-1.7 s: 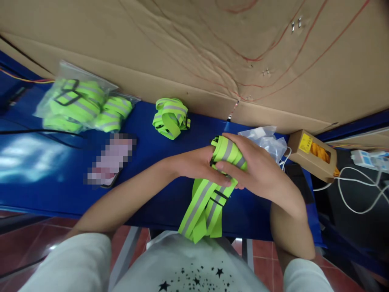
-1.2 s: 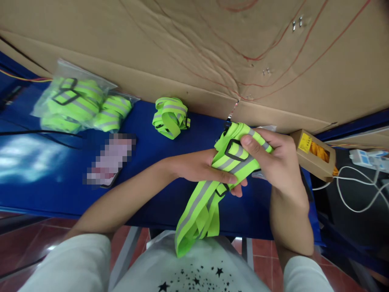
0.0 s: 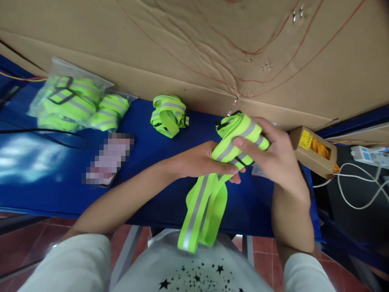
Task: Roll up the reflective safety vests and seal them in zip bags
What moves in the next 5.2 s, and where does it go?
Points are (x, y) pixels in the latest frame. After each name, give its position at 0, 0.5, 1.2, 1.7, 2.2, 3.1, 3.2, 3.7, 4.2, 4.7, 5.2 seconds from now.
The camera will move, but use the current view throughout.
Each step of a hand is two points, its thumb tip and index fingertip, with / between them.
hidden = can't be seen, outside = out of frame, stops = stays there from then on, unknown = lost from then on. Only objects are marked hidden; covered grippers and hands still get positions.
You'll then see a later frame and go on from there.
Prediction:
neon green reflective strap vest: (237, 146) (232, 155) (237, 145) (234, 158) (229, 157) (223, 148) (225, 148) (223, 145) (233, 142) (245, 144) (227, 152)
left hand: (242, 174)/(240, 177) (238, 172)/(236, 181) (239, 180)/(245, 170) (229, 200)/(237, 194) (224, 178)/(228, 173) (232, 174)/(234, 166) (231, 176)/(235, 168) (232, 176)/(235, 167) (236, 181)/(243, 175) (240, 177)/(230, 180) (221, 162)/(215, 159)
right hand: (235, 139)/(237, 127) (241, 126)/(234, 128) (239, 133)/(238, 124) (241, 132)/(231, 139) (235, 133)/(233, 151) (226, 151)/(221, 121) (225, 149)/(222, 119) (209, 163)/(214, 116) (224, 150)/(235, 113) (259, 119)/(245, 126) (237, 132)/(220, 139)

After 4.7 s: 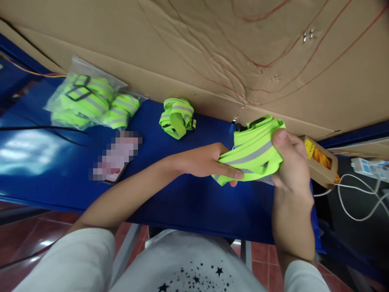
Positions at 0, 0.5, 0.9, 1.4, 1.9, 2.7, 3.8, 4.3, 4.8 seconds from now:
neon green reflective strap vest: (254, 149) (236, 156) (230, 150) (239, 146) (239, 143) (232, 139) (244, 176) (237, 191) (232, 200)
clear plastic zip bag: (279, 150) (279, 150) (279, 150) (279, 150) (279, 150) (279, 150) (279, 150) (279, 150) (288, 166)
left hand: (248, 181)/(237, 183) (229, 166)/(223, 163) (237, 149)/(239, 131) (243, 174)/(247, 135) (247, 163)/(242, 142) (244, 154)/(238, 132) (251, 185)/(243, 144) (250, 211)/(241, 181) (241, 212)/(229, 190)
right hand: (270, 127)/(254, 133) (248, 137)/(229, 143) (214, 168)/(222, 138) (233, 155)/(234, 132) (235, 152)/(260, 112) (240, 146)/(241, 123) (242, 172)/(242, 162) (248, 193)/(243, 180) (265, 184)/(266, 176)

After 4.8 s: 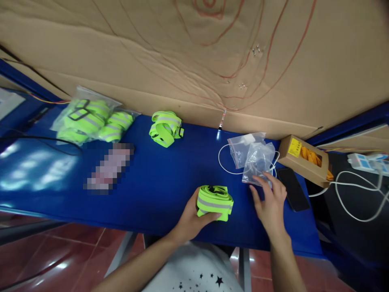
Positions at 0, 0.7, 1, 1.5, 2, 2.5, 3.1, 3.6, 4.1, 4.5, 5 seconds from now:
neon green reflective strap vest: (215, 203) (223, 221) (223, 218) (216, 199) (219, 204) (216, 203) (219, 200) (212, 200) (214, 205) (219, 197) (221, 189)
clear plastic zip bag: (258, 163) (233, 180) (233, 181) (230, 173) (223, 170) (224, 177) (236, 171) (197, 168) (201, 169) (207, 166) (196, 175)
left hand: (222, 213)/(214, 193) (224, 234)/(226, 202) (225, 231)/(227, 205) (222, 205)/(210, 194) (223, 217)/(214, 191) (215, 211)/(211, 191) (220, 212)/(210, 186) (198, 208)/(206, 179) (209, 200)/(213, 179) (215, 198)/(220, 176) (220, 199)/(227, 185)
right hand: (251, 185)/(252, 177) (235, 201)/(220, 192) (241, 203)/(225, 194) (234, 211)/(217, 198) (236, 207)/(239, 186) (236, 203)/(233, 202) (222, 207)/(225, 189) (216, 205)/(221, 190) (214, 208)/(214, 194) (222, 196)/(223, 186) (232, 185)/(236, 183)

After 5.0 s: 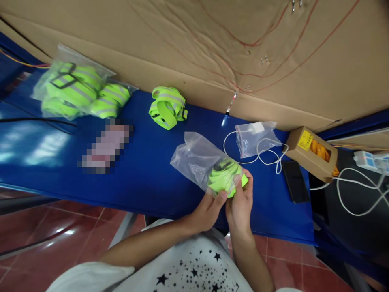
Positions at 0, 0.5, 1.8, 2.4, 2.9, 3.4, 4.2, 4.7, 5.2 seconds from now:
neon green reflective strap vest: (226, 178) (219, 173) (193, 171) (197, 179) (193, 182) (200, 182) (204, 178) (204, 181) (206, 188)
clear plastic zip bag: (202, 162) (198, 149) (197, 171) (203, 179) (197, 175) (204, 174) (206, 171) (206, 174) (207, 181)
left hand: (225, 189)/(233, 175) (213, 175)/(210, 163) (215, 178)/(226, 175) (210, 199)/(210, 156) (204, 167)/(216, 159) (209, 165)/(216, 162) (203, 144)/(212, 152) (205, 147)/(213, 156) (215, 170)/(220, 160)
right hand: (239, 175)/(241, 173) (219, 182)/(233, 166) (215, 178)/(217, 177) (220, 190)/(209, 191) (218, 197)/(215, 180) (227, 179)/(231, 174) (232, 164)/(234, 167) (229, 167)/(229, 170) (226, 170)/(228, 173)

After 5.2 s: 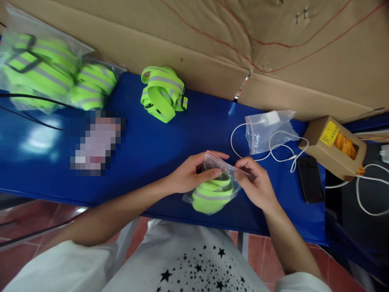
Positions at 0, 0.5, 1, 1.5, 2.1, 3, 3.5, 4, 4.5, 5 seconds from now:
neon green reflective strap vest: (213, 193) (213, 198) (215, 204) (214, 200) (214, 202) (214, 202) (225, 178) (74, 59) (107, 77) (107, 77)
neon green reflective strap vest: (163, 93) (163, 93) (163, 93) (163, 93) (163, 93) (163, 93) (163, 93) (163, 93) (174, 94) (210, 141)
clear plastic zip bag: (214, 184) (214, 190) (215, 196) (215, 195) (214, 196) (214, 197) (228, 173) (70, 54) (107, 73) (107, 73)
left hand: (223, 173)/(228, 159) (225, 180)/(231, 164) (227, 190)/(235, 166) (220, 164)/(221, 166) (222, 171)/(223, 170) (220, 171)/(220, 172) (221, 189)/(228, 151) (76, 54)/(38, 18) (178, 101)/(175, 70) (204, 146)/(214, 126)
right hand: (235, 172)/(237, 175) (230, 175)/(233, 177) (228, 176)/(230, 180) (229, 174)/(227, 169) (227, 175)/(226, 175) (227, 176)/(223, 174) (250, 153)/(242, 155) (255, 156)/(247, 158) (250, 159)/(242, 164) (237, 165)/(232, 164)

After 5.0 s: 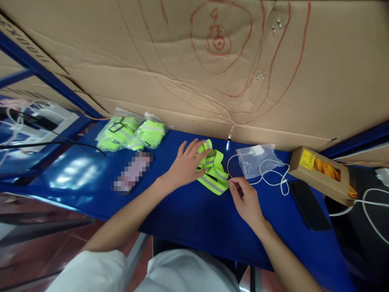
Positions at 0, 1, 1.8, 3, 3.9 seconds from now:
neon green reflective strap vest: (211, 169) (196, 182) (206, 201) (219, 214) (218, 213)
left hand: (206, 172)/(212, 157) (204, 166)/(208, 153) (198, 161)/(198, 150) (210, 186)/(207, 188) (208, 209)/(212, 200)
right hand: (230, 184)/(228, 185) (209, 205)/(204, 192) (224, 197)/(221, 187) (254, 179)/(251, 171) (218, 203)/(213, 188)

